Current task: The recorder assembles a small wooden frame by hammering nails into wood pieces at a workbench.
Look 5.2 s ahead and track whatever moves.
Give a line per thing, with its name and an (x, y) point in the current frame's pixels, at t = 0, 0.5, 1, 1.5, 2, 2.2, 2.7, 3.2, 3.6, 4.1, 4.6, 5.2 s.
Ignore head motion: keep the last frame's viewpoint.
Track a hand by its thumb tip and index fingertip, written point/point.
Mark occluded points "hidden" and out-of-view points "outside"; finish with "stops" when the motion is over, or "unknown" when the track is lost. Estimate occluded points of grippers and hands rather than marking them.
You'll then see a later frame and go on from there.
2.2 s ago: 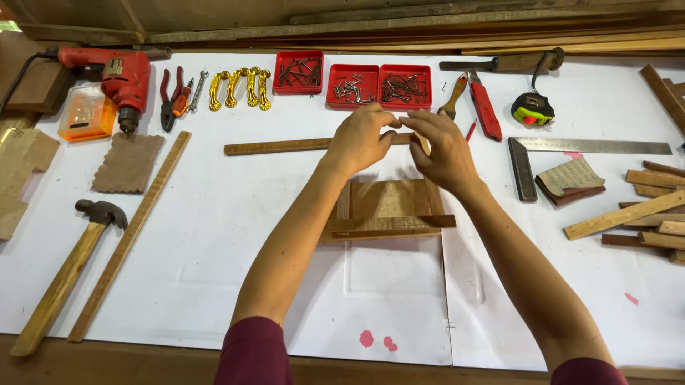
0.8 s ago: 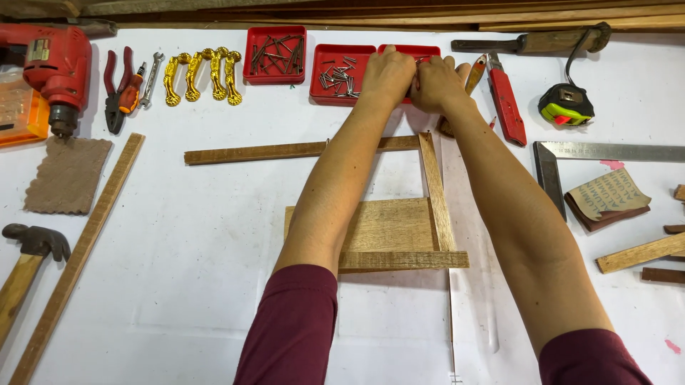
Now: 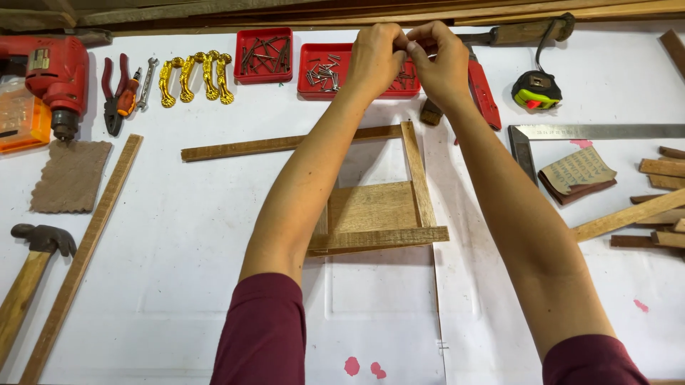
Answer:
claw hammer with wooden handle: (21, 291) (21, 291) (21, 291) (21, 291) (21, 291) (21, 291) (21, 291) (21, 291) (21, 291) (21, 291) (25, 304) (38, 292)
small metal nail: (408, 44) (455, 130) (507, 206) (500, 231) (499, 241) (467, 236) (335, 235) (204, 254) (110, 273) (14, 275) outside (10, 242)
left hand: (402, 53)/(404, 44) (457, 134)/(452, 125) (509, 207)/(506, 198) (499, 238)/(503, 225) (497, 250)/(498, 238) (463, 248)/(464, 233) (333, 240)/(328, 234) (204, 262)/(197, 256) (114, 282)/(105, 275) (16, 285)/(9, 277) outside (23, 269)/(6, 250)
right hand: (411, 43)/(413, 38) (462, 132)/(461, 124) (515, 209)/(514, 197) (511, 236)/(510, 222) (504, 244)/(503, 227) (474, 241)/(471, 222) (344, 238)/(335, 223) (212, 252)/(200, 243) (119, 271)/(102, 265) (25, 273)/(2, 267) (1, 259)/outside (13, 243)/outside

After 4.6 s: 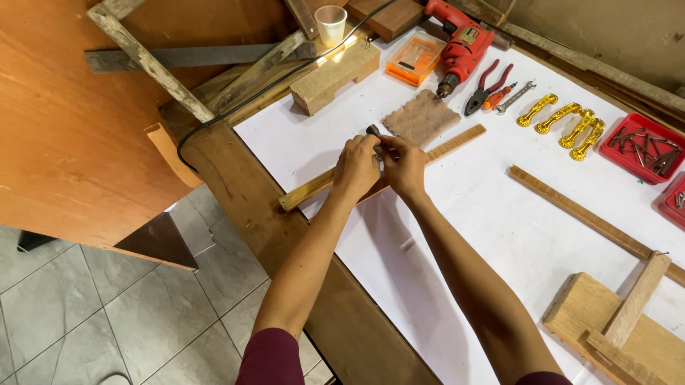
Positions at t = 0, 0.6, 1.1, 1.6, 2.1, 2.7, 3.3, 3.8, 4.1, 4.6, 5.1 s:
claw hammer with wooden handle: (333, 175) (338, 173) (384, 181) (491, 221) (589, 284) (640, 345) (631, 359) (623, 353) (624, 354) (617, 354) (619, 357)
small metal nail: (380, 149) (392, 144) (464, 133) (607, 186) outside outside outside outside outside stops
short wooden strip: (642, 371) (642, 371) (642, 371) (642, 371) (642, 371) (642, 371) (669, 374) (661, 368) stops
left hand: (371, 155)/(376, 143) (372, 161)/(379, 145) (434, 161)/(433, 143) (560, 206)/(559, 181) (663, 303)/(657, 275) outside outside outside outside outside outside
right hand: (383, 150)/(380, 135) (393, 146)/(392, 132) (467, 135)/(466, 119) (610, 191)/(618, 173) outside outside outside outside outside stops

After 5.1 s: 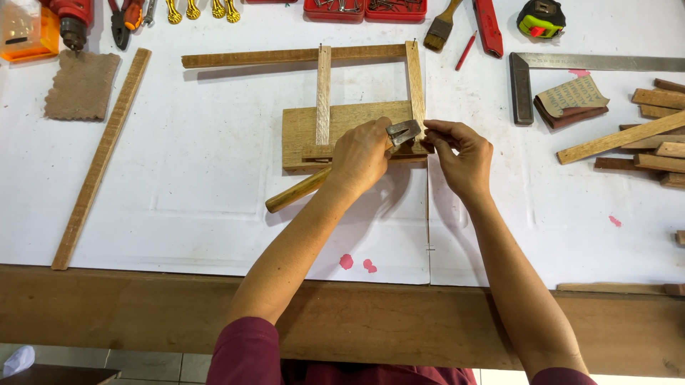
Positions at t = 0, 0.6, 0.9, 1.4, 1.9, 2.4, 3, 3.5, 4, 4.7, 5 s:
left hand: (381, 146)/(384, 135) (376, 146)/(382, 135) (380, 150)/(380, 133) (377, 148)/(382, 132) (379, 149)/(384, 127) (377, 147)/(384, 129) (381, 149)/(387, 129) (380, 148)/(386, 127) (382, 147)/(388, 128) (379, 144)/(389, 130) (410, 144)/(395, 131)

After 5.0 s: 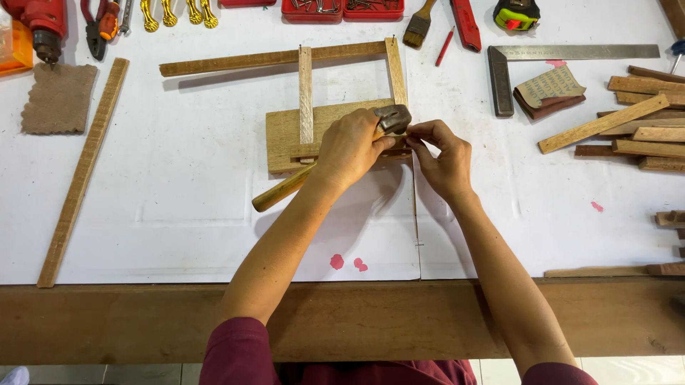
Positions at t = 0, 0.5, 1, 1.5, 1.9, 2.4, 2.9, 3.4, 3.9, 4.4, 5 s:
claw hammer with wooden handle: (332, 159) (348, 164) (350, 170) (351, 174) (350, 170) (349, 172) (346, 174) (348, 175) (348, 164) (353, 164) (341, 178)
left hand: (393, 141)/(377, 129) (410, 131)/(388, 145) (414, 140)/(396, 146) (412, 146)/(394, 144) (410, 139)/(392, 142) (407, 144)/(392, 146) (407, 145)/(390, 136) (409, 146)/(395, 136) (410, 132)/(396, 124) (413, 139)/(397, 131) (401, 149)/(386, 141)
right hand: (412, 142)/(414, 130) (416, 141)/(432, 126) (415, 146)/(433, 126) (415, 147)/(433, 127) (413, 144)/(433, 125) (410, 148)/(440, 111) (409, 150)/(440, 106) (411, 148)/(439, 100) (408, 146)/(442, 94) (413, 152)/(452, 92) (408, 152)/(430, 102)

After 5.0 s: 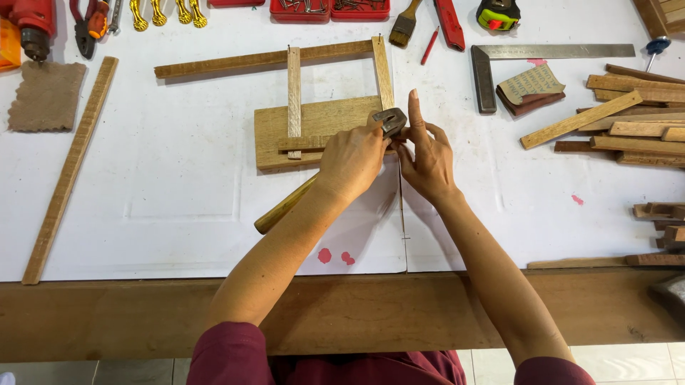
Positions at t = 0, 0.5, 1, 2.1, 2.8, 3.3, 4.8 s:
claw hammer with wooden handle: (331, 171) (333, 170) (337, 165) (321, 162) (342, 163) (340, 169) (332, 180)
left hand: (390, 141)/(375, 135) (390, 139)/(376, 130) (391, 133)/(379, 125) (347, 136)/(347, 121) (396, 131)/(379, 114) (394, 138)/(381, 127) (375, 165)/(371, 135)
right hand: (397, 145)/(417, 95) (399, 148)/(426, 93) (400, 146)/(426, 92) (400, 138)/(418, 85) (403, 141)/(431, 84) (403, 142)/(429, 82) (391, 153)/(391, 119)

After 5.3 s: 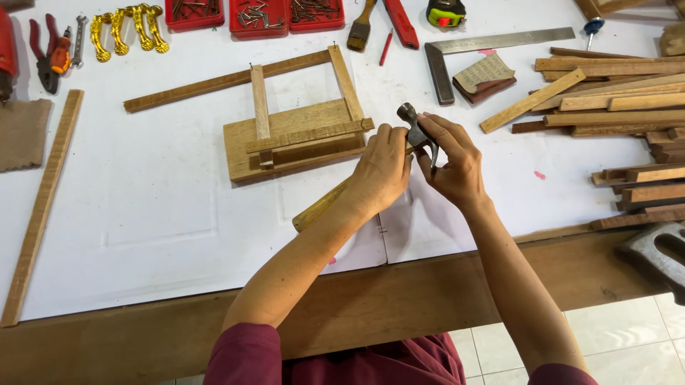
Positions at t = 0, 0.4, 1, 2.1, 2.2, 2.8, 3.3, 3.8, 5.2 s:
claw hammer with wooden handle: (366, 174) (402, 176) (408, 182) (418, 171) stops
left hand: (410, 159)/(406, 134) (449, 167)/(448, 143) (449, 169)/(452, 151) (431, 132)/(429, 114) (414, 121)/(411, 104) (337, 61)/(330, 48) outside (291, 10)/(293, 2) (284, 4)/outside
right hand: (424, 152)/(421, 117) (458, 170)/(466, 131) (475, 172)/(474, 137) (437, 136)/(436, 108) (420, 126)/(416, 96) (342, 68)/(332, 41) (323, 1)/outside (321, 3)/outside (324, 1)/outside

